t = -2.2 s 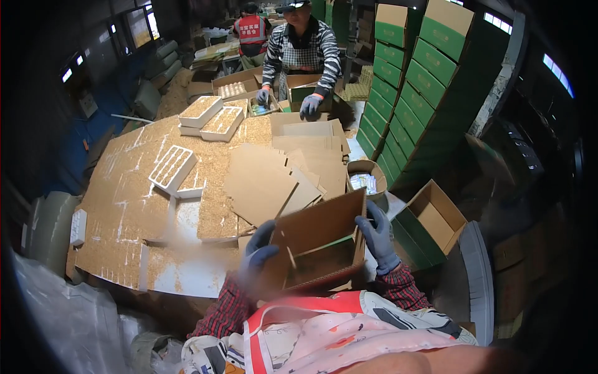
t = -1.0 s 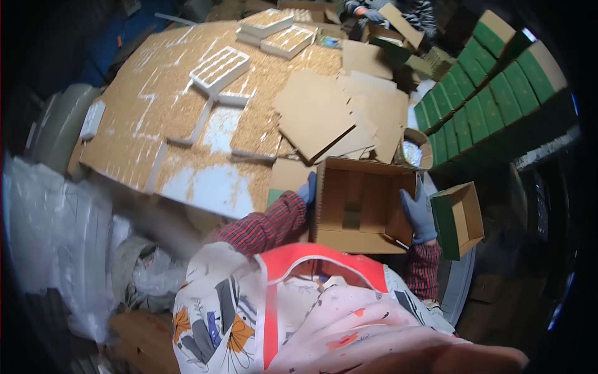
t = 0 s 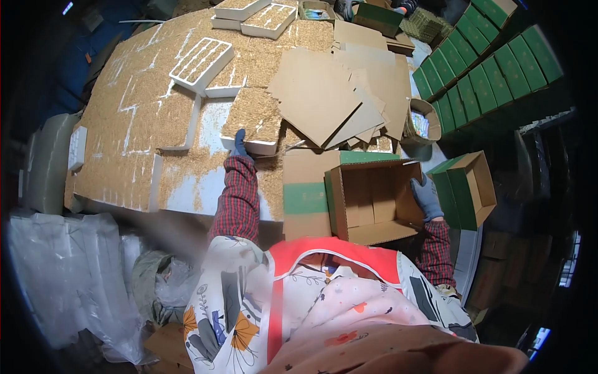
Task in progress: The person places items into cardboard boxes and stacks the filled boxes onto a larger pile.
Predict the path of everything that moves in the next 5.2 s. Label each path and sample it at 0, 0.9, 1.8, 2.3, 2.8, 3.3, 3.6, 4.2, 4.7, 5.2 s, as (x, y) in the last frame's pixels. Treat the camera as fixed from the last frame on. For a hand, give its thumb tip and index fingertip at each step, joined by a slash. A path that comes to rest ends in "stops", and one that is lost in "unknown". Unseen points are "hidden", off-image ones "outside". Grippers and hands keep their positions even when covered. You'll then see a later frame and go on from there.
green and brown cardboard box: (376, 201) hidden (396, 191) (419, 203) (419, 203) (419, 203) (367, 189) (523, 223) (487, 191) (487, 191)
white foam tray filled with husks: (254, 120) (359, 192) (358, 197) (358, 197) hidden hidden hidden hidden hidden hidden
brown cardboard sheet: (313, 96) (313, 96) (313, 96) (319, 93) (383, 171) (371, 204) (340, 187) (515, 212) (497, 194) (497, 194)
small colorful printed card: hidden hidden (409, 121) (436, 126) hidden hidden hidden hidden hidden hidden
left hand: (244, 135)/(238, 137) (326, 164)/(330, 169) (329, 190)/(308, 188) (327, 139)/(320, 102) (344, 195)/(368, 185) (322, 170)/(325, 155) (321, 180)/(300, 161) (453, 172)/(462, 158) (449, 153)/(454, 138) unknown
right hand: (413, 178)/(414, 173) (404, 164)/(394, 166) (410, 119)/(413, 121) (428, 138)/(431, 130) (446, 186)/(451, 175) (412, 189)/(419, 174) (370, 191)/(382, 184) (512, 252)/(516, 248) (496, 211)/(500, 211) (521, 114)/(520, 109)

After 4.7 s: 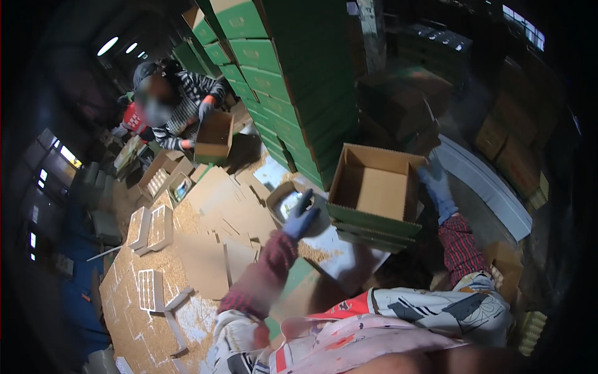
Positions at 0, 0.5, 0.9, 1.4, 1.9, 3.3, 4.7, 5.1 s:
green and brown cardboard box: (304, 290) (304, 290) (304, 290) (304, 290) (276, 314) (249, 325) (261, 326) (265, 324)
brown cardboard sheet: (207, 265) (207, 265) (207, 265) (207, 265) (207, 265) (207, 265) (207, 265) (172, 272)
grey-brown cardboard sheet: (243, 260) (243, 260) (243, 260) (243, 260) (243, 260) (243, 260) (243, 260) (197, 251)
pile of cardboard sheets: (224, 224) (224, 224) (224, 224) (224, 224) (224, 224) (224, 224) (236, 238) (223, 230)
left hand: (315, 210)/(309, 189) (196, 10)/(197, 4) (205, 6)/(212, 11) (250, 139)/(237, 118) (271, 343)/(246, 338) (250, 307)/(262, 305) (248, 346)/(233, 341) (252, 347)/(235, 340)
right hand: (420, 170)/(428, 158) (333, 70)/(332, 66) (342, 85)/(343, 84) (365, 189)/(336, 161) (332, 294)/(339, 267) (285, 309)/(284, 279) (240, 249)/(253, 256) (221, 232)/(227, 237)

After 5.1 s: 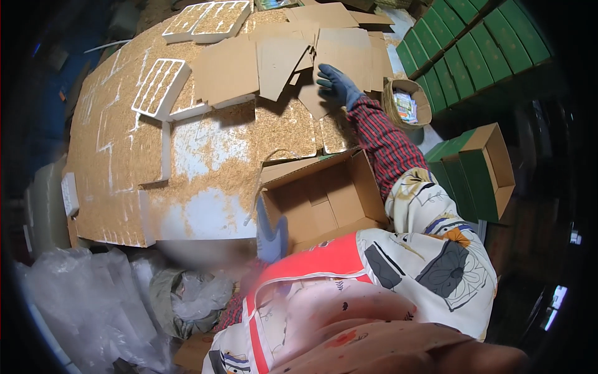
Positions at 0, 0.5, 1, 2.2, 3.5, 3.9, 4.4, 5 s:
green and brown cardboard box: (322, 201) (325, 213) (325, 214) (346, 196) (340, 197) stops
white foam tray filled with husks: (338, 133) (346, 126) (343, 121) (333, 201) (341, 201) stops
brown cardboard sheet: (224, 72) (225, 73) (225, 73) (225, 73) (259, 100) (278, 98) (285, 112) (266, 145)
pile of cardboard sheets: (313, 65) (329, 59) stops
left hand: (282, 220)/(261, 201) (279, 218)/(267, 192) (278, 212)/(266, 190) (289, 176)/(277, 158) (246, 158)/(231, 140) (256, 161)/(246, 142) (261, 180)/(250, 158) (252, 215)/(239, 194)
right hand: (321, 66)/(326, 76) (358, 132)/(367, 142) (361, 121)/(365, 109) (354, 176)/(352, 164) (381, 104)/(382, 99) (384, 111)/(386, 103) (391, 107)/(388, 99) (379, 112)/(380, 101)

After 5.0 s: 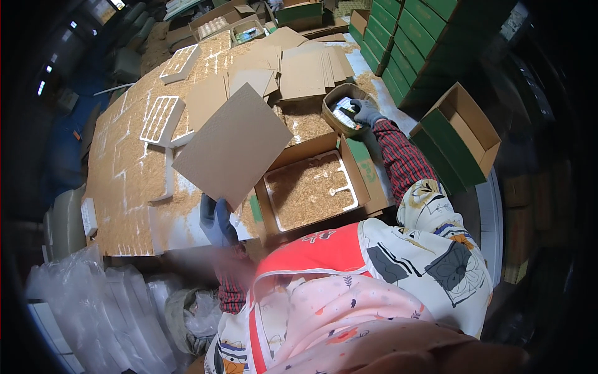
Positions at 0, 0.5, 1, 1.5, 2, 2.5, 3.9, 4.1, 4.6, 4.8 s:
green and brown cardboard box: (311, 187) (311, 187) (311, 187) (311, 187) (311, 187) (309, 186) (475, 118) stops
green and brown cardboard box: (364, 170) (364, 170) (364, 170) (364, 170) (364, 170) (364, 170) (364, 170) (364, 170) (364, 170) (318, 189)
brown cardboard sheet: (233, 147) (229, 152) (247, 140) (310, 184) (317, 189) (296, 189) (468, 123) (468, 123) hidden hidden
small colorful printed card: (347, 107) (350, 109) (329, 150) hidden hidden hidden hidden hidden hidden hidden
left hand: (223, 202)/(214, 187) (222, 208)/(218, 195) (230, 192)/(226, 176) (279, 215)/(276, 188) (298, 204)/(298, 187) (276, 183)/(267, 178) (404, 106)/(406, 105) (408, 112)/(414, 112) (316, 187)/(303, 169) (286, 223)/(256, 208)
right hand: (349, 113)/(349, 102) (349, 105)/(361, 104) (340, 141)/(337, 133) (329, 204)/(322, 186) (357, 144)/(357, 131) (334, 178)/(348, 153) (443, 176)/(433, 172) (441, 174)/(433, 170) (414, 209)/(408, 207) (369, 194)/(382, 183)

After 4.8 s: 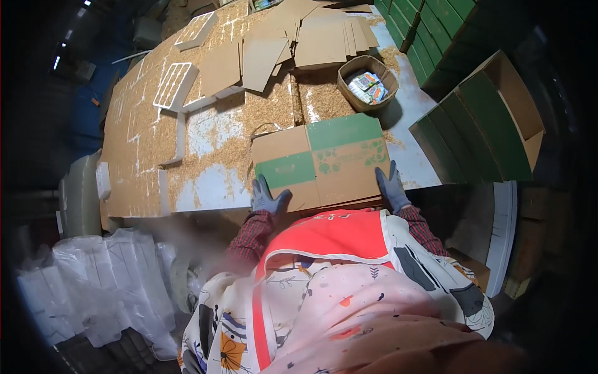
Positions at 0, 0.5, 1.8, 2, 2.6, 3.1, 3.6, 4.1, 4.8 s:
green and brown cardboard box: (322, 164) (286, 172) (270, 169) (275, 173) (267, 185) (261, 184) (257, 186) (259, 176) (281, 157)
white foam tray filled with husks: (271, 108) (271, 108) (271, 108) (271, 108) (271, 108) (268, 113) (255, 111) (314, 62) (260, 147)
left hand: (289, 194)/(262, 175) (268, 217)/(275, 181) (268, 177)/(272, 154) (239, 127)/(265, 123) (256, 182)/(245, 170) (252, 196)/(241, 186) (249, 193)/(239, 185) (248, 173)/(238, 166) (257, 126)/(262, 119)
right hand: (380, 175)/(396, 165) (393, 105)/(385, 95) (371, 135)/(356, 123) (350, 124)/(348, 93) (309, 120)/(320, 122) (289, 117)/(293, 123) (280, 116)/(288, 118) (377, 81)/(371, 66) (308, 104)/(321, 109)

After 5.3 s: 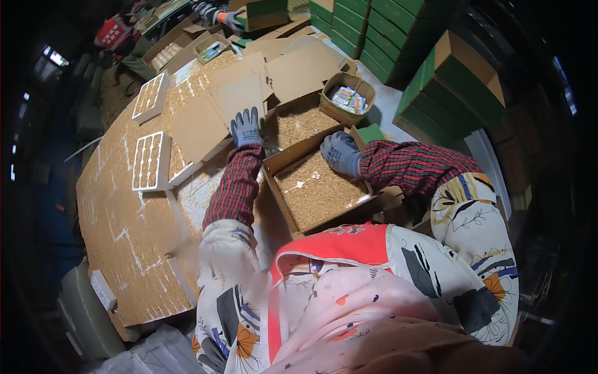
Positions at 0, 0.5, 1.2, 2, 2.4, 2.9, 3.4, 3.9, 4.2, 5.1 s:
green and brown cardboard box: (322, 182) (322, 182) (322, 182) (322, 182) (322, 182) (312, 177) (517, 73) (471, 55) stops
white foam tray filled with husks: (320, 190) (330, 179) (330, 179) hidden hidden hidden hidden hidden hidden hidden
grey-brown cardboard sheet: (241, 101) (277, 100) (284, 101) (321, 168) (321, 187) (311, 182) (505, 57) hidden hidden hidden
left hand: (259, 132)/(250, 111) (238, 134)/(232, 121) (248, 171)/(236, 158) (297, 219)/(303, 212) (269, 201)/(268, 185) (286, 182)/(266, 176) (426, 65)/(419, 39) (424, 105)/(408, 74) (437, 79)/(416, 46) (283, 224)/(253, 228)
right hand: (332, 152)/(331, 142) (335, 102)/(328, 91) (339, 104)/(342, 98) (379, 123)/(375, 113) (354, 157)/(345, 144) (346, 163)/(350, 139) (540, 108)/(539, 102) (486, 90)/(487, 89) (480, 86)/(480, 87) (350, 168)/(349, 162)

